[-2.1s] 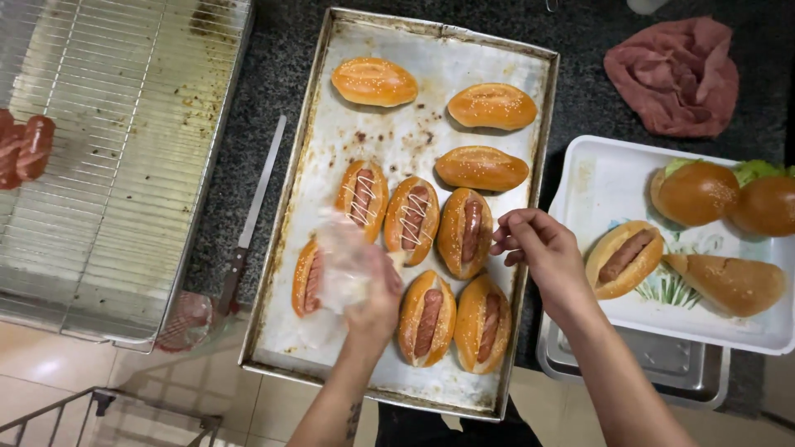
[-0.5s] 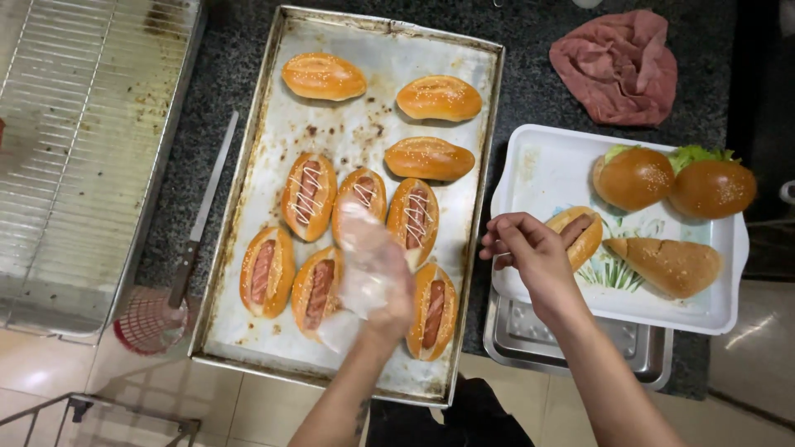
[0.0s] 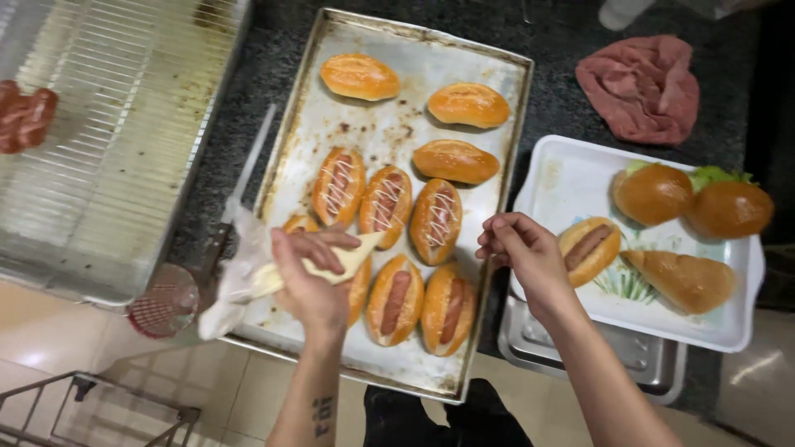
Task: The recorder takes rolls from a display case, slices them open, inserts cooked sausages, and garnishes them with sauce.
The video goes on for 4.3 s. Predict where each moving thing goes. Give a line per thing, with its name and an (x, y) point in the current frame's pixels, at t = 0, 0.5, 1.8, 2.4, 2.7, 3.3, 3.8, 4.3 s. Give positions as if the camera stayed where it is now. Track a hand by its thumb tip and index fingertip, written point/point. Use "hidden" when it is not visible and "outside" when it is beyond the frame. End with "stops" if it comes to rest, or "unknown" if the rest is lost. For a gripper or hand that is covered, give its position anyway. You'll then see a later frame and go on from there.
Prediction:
clear piping bag of mayonnaise: (276, 273) (193, 277) (224, 312) (265, 297) (261, 284) (259, 321) (253, 346) (329, 328)
left hand: (275, 235)/(317, 259) (210, 243)/(249, 271) (248, 286)/(271, 300) (293, 264)/(317, 280) (293, 259)/(310, 275) (284, 296)/(311, 298) (272, 316)/(307, 333) (355, 300)/(383, 306)
right hand: (500, 222)/(487, 231) (392, 214)/(386, 222) (371, 217)/(366, 226) (403, 232)/(397, 238) (421, 239)/(414, 247) (418, 243)/(409, 248) (424, 252)/(417, 257) (467, 261)/(458, 269)

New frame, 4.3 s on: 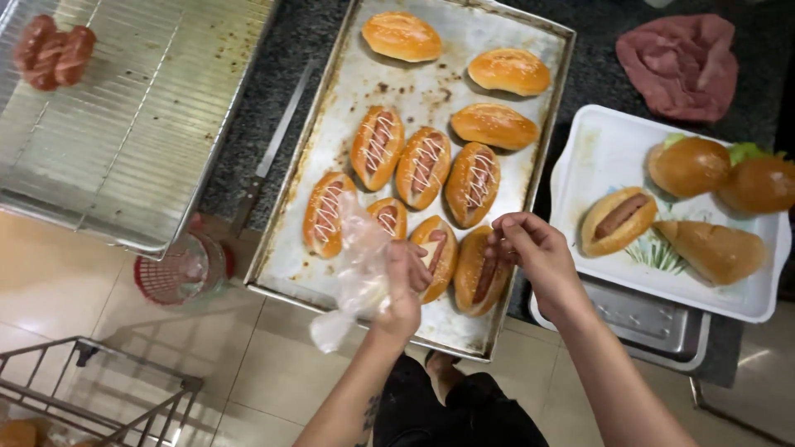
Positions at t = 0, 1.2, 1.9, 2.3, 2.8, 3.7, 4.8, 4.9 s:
clear piping bag of mayonnaise: (365, 281) (346, 307) (430, 294) (417, 273) (401, 299) (496, 274) (554, 188) (541, 189)
left hand: (394, 254)/(419, 263) (375, 284)/(391, 306) (458, 268)/(477, 284) (448, 270)/(446, 249) (436, 276)/(433, 244) (524, 239)/(545, 277) (591, 178)/(597, 209) (576, 177)/(589, 208)
right hand: (507, 221)/(496, 230) (514, 230)/(502, 238) (568, 237)/(554, 241) (581, 245)/(566, 252) (572, 246)/(557, 252) (676, 245)/(654, 251) (693, 234)/(670, 234) (690, 233)/(666, 232)

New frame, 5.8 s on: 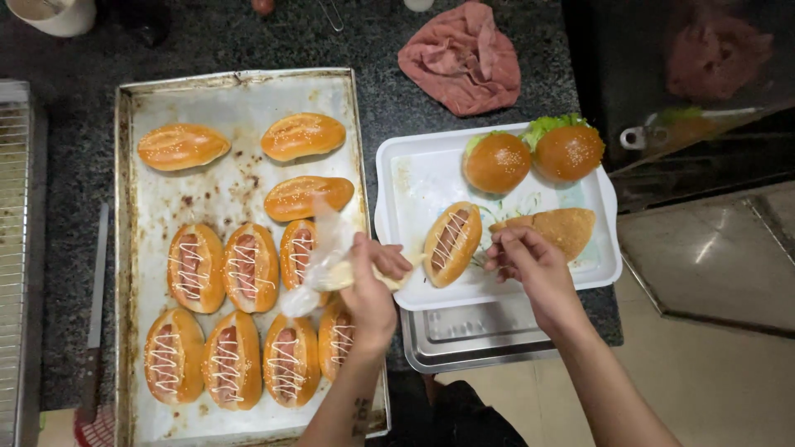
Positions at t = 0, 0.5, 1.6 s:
clear piping bag of mayonnaise: (335, 271) (328, 291) (418, 208)
left hand: (356, 239)/(387, 266) (248, 247)/(289, 292) (409, 151)/(432, 172)
right hand: (508, 236)/(495, 239) (472, 268)/(458, 257) (483, 254)/(446, 230)

